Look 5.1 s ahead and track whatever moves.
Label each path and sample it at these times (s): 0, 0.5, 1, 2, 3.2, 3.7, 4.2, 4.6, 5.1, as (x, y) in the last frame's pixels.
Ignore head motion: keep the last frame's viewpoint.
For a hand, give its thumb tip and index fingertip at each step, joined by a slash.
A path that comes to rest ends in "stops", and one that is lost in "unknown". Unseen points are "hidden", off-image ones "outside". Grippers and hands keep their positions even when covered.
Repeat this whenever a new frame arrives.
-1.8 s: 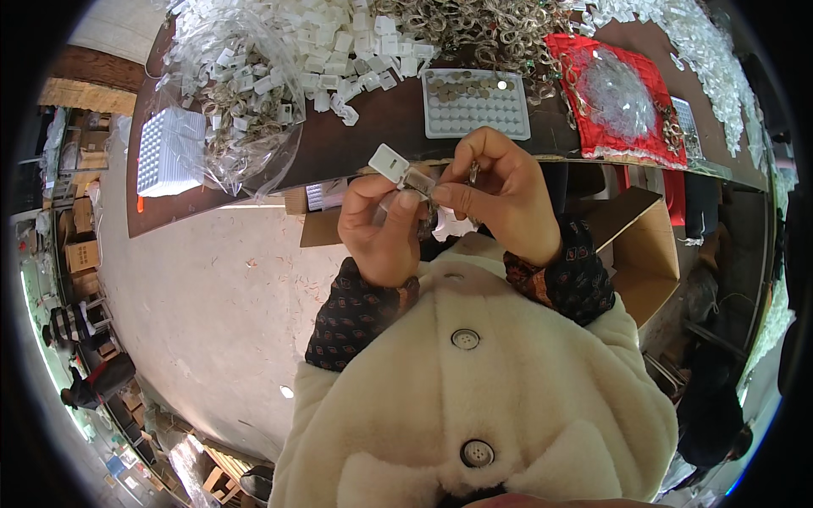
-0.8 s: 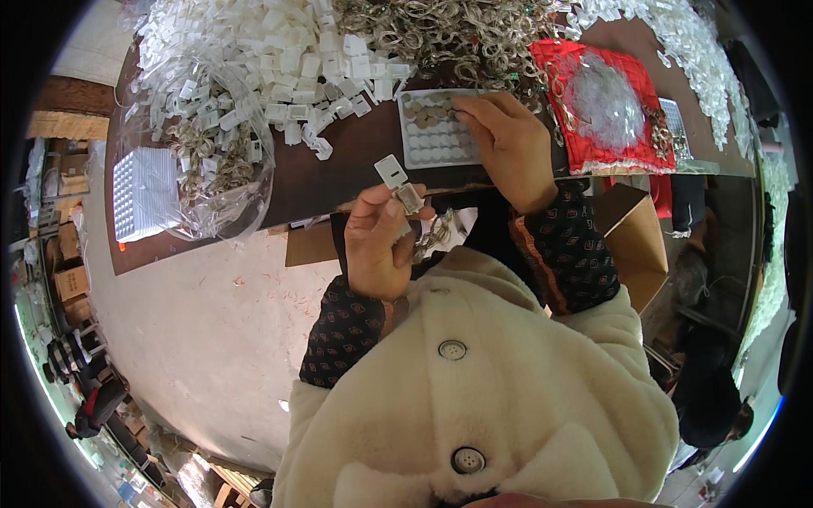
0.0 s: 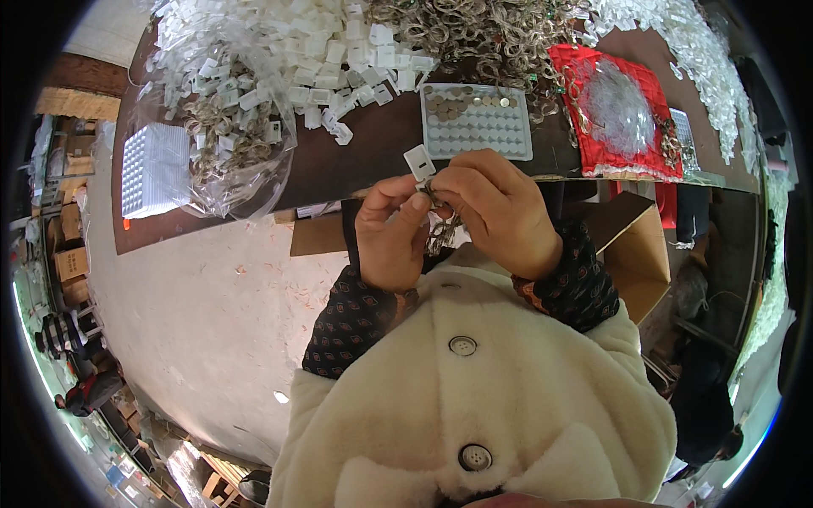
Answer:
white plastic battery case: (423, 174) (412, 168) (409, 168) (446, 204) (451, 208) (462, 213) (467, 228) (464, 231) (439, 219)
coiled LED wire string: (441, 232) (436, 234) (438, 224) (458, 263) (469, 255) (477, 258) (476, 266) (471, 265) (459, 260)
left hand: (415, 200)/(412, 183) (406, 190)/(404, 176) (401, 187)/(401, 174) (422, 216)/(433, 201) (436, 206)/(452, 207) (445, 208)/(456, 197) (455, 228)/(457, 210) (448, 225)/(449, 209) (419, 203)/(447, 194)
right hand: (453, 196)/(444, 183) (449, 201)/(429, 182) (450, 130)/(443, 118) (450, 195)/(443, 184) (607, 150)/(611, 141) (606, 154)/(601, 141) (487, 231)/(486, 223) (489, 230)/(493, 228) (600, 122)/(611, 114)

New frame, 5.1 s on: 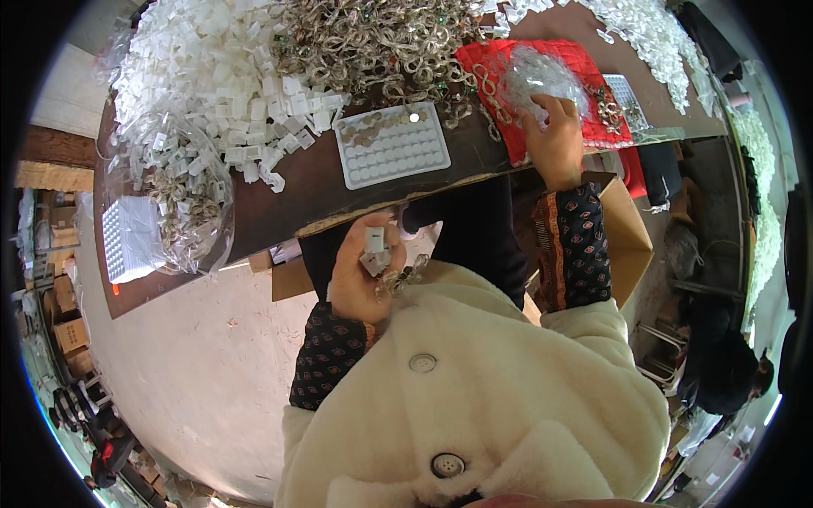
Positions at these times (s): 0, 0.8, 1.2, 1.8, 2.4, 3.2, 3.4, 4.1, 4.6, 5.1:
white plastic battery case: (375, 241) (383, 224) (377, 223) (357, 249) (362, 227) hidden hidden hidden hidden hidden
coiled LED wire string: (401, 276) hidden hidden (382, 292) (370, 274) hidden hidden hidden hidden hidden
white plastic battery case: (272, 179) (272, 179) (272, 179) (272, 179) (272, 179) (274, 184) (272, 192) (374, 216) (345, 231) (342, 238)
coiled LED wire string: hidden hidden hidden hidden hidden (379, 230) (378, 234) (401, 260) (395, 259) (396, 267)
left hand: (353, 231)/(378, 217) (405, 217)/(409, 204) (397, 217)/(402, 211) (371, 249)/(378, 236) (361, 234)/(357, 216) (284, 183)/(271, 192) (288, 206)/(277, 205) (369, 243)/(359, 211) (357, 248)/(340, 231) (359, 257)/(337, 246)
right hand: (525, 109)/(535, 98) (416, 215)/(416, 204) (411, 217)/(404, 201) (406, 244)/(382, 231) (395, 229)/(379, 216) (393, 233)/(386, 223) (388, 235)/(382, 223) (391, 240)/(380, 221) (384, 236)/(374, 224) (378, 252)/(365, 236)

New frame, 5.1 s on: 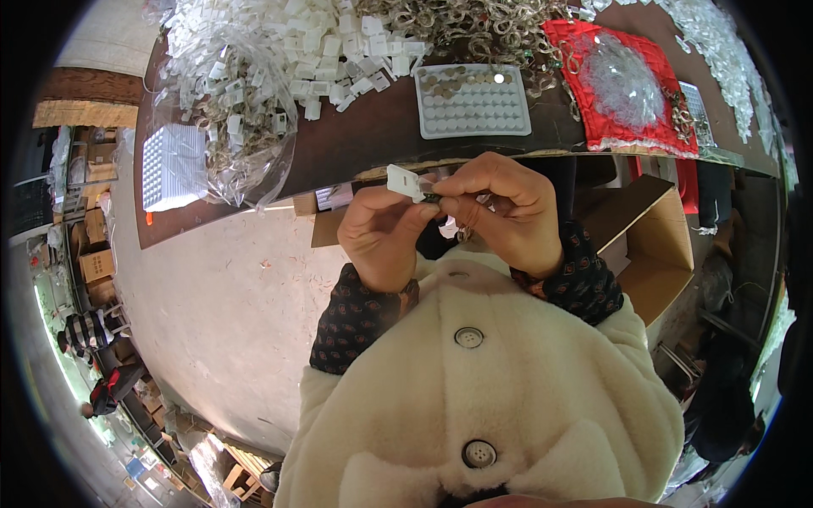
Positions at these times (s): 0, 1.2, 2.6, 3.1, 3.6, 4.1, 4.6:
white plastic battery case: (413, 187) (403, 175) (427, 152) (415, 149) (412, 148) (409, 157) (435, 186)
coiled LED wire string: (465, 226) (448, 226) (446, 205) (442, 199) (441, 197) (433, 218) (447, 231)
left hand: (426, 210)/(405, 193) (402, 200)/(390, 183) (420, 182)/(418, 161) (401, 167)/(409, 155) (398, 165)/(404, 153) (397, 179)/(408, 167) (405, 187)/(428, 174)
right hand: (449, 207)/(439, 188) (434, 208)/(444, 181) (457, 179)/(448, 164) (454, 144)/(442, 124) (449, 129)/(444, 120) (437, 187)/(427, 167) (449, 198)/(438, 183)

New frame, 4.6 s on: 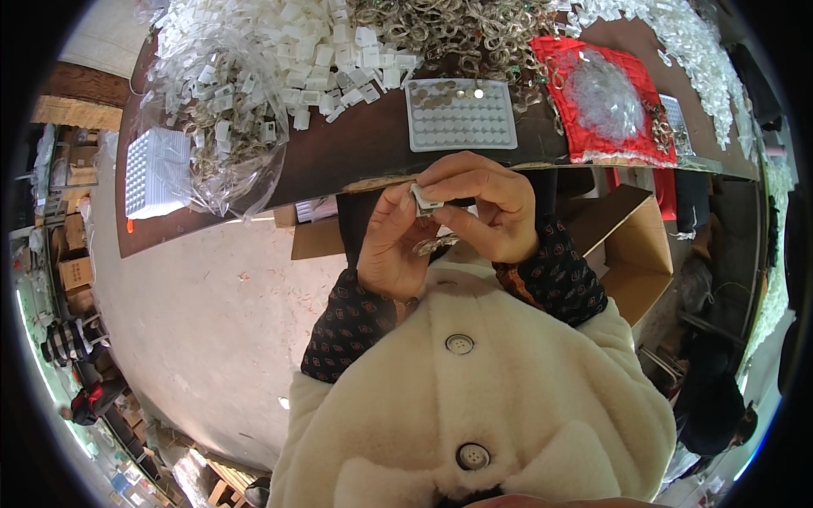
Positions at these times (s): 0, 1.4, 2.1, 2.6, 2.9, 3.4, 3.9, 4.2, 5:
white plastic battery case: (426, 198) (444, 196) (465, 199) (442, 207) (429, 203) (446, 190) (439, 198) (436, 203) hidden
coiled LED wire string: (436, 243) (460, 231) (472, 230) (445, 237) (436, 240) (455, 223) (449, 227) hidden hidden
left hand: (395, 199)/(417, 186) (425, 194)/(430, 200) (454, 202)/(455, 190) (428, 210)/(430, 195) (416, 210)/(421, 197) (430, 193)/(435, 182) (426, 202)/(432, 188) (423, 200)/(423, 188) (346, 181)/(354, 166)
right hand: (439, 209)/(430, 194) (598, 119)/(597, 111) (533, 166)/(528, 164) (465, 213)/(459, 205) (465, 208)/(448, 196) (471, 187)/(467, 181) (459, 192)/(454, 189) (454, 195)/(447, 190) (359, 100)/(352, 90)

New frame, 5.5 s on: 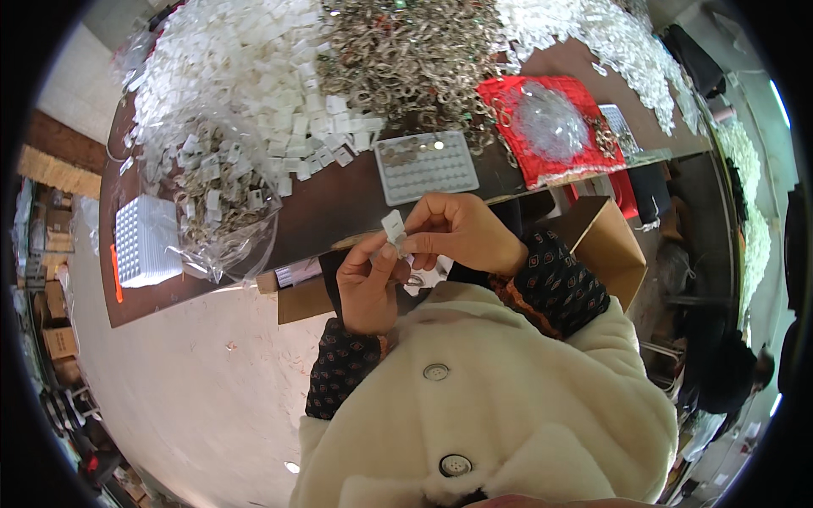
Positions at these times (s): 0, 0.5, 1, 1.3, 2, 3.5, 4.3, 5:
white plastic battery case: (396, 234) (407, 229) (406, 218) (389, 208) (381, 239) (389, 277) (384, 243) (378, 223)
coiled LED wire string: (508, 152) (503, 151) (495, 142) (458, 175) hidden (416, 314) (418, 284) (415, 284)
left hand: (389, 250)/(390, 227) (398, 244)/(410, 231) (412, 234)/(413, 216) (405, 217)/(399, 204) (405, 224)/(388, 218) (401, 291)/(387, 274) (389, 260)/(372, 255) (380, 245)/(373, 236)
right hand: (405, 241)/(406, 238) (503, 143)/(511, 134) (510, 145)/(510, 145) (467, 179)/(464, 175) (430, 232)/(419, 214) (422, 287)/(412, 275) (421, 257)/(422, 238) (415, 248)/(400, 229)

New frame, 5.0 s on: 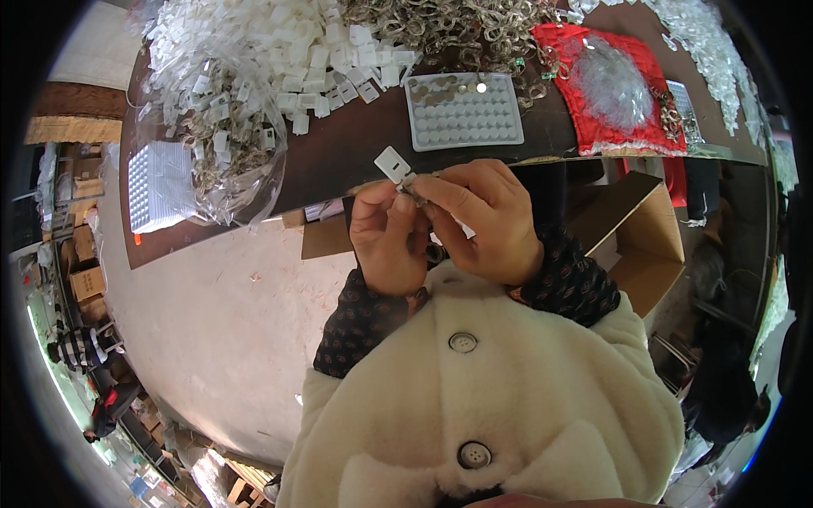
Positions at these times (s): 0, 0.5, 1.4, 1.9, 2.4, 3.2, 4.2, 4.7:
white plastic battery case: (399, 171) (400, 160) (404, 161) (402, 157) (399, 157) (417, 184) (429, 193) (431, 190)
coiled LED wire string: (433, 248) (434, 213) (431, 221) (426, 213) (427, 214) (440, 247) (448, 244) (449, 240)
left hand: (400, 196)/(393, 185) (397, 181)/(395, 170) (396, 186)/(397, 171) (391, 177)/(393, 163) (392, 178)/(388, 165) (401, 200)/(406, 188) (403, 186)/(426, 195) (404, 183)/(430, 184)
right hand: (440, 205)/(421, 183) (458, 112)/(444, 97) (432, 180)/(416, 165) (437, 130)/(426, 116) (428, 147)/(423, 138) (427, 170)/(410, 158) (537, 149)/(534, 128) (599, 109)/(596, 96)

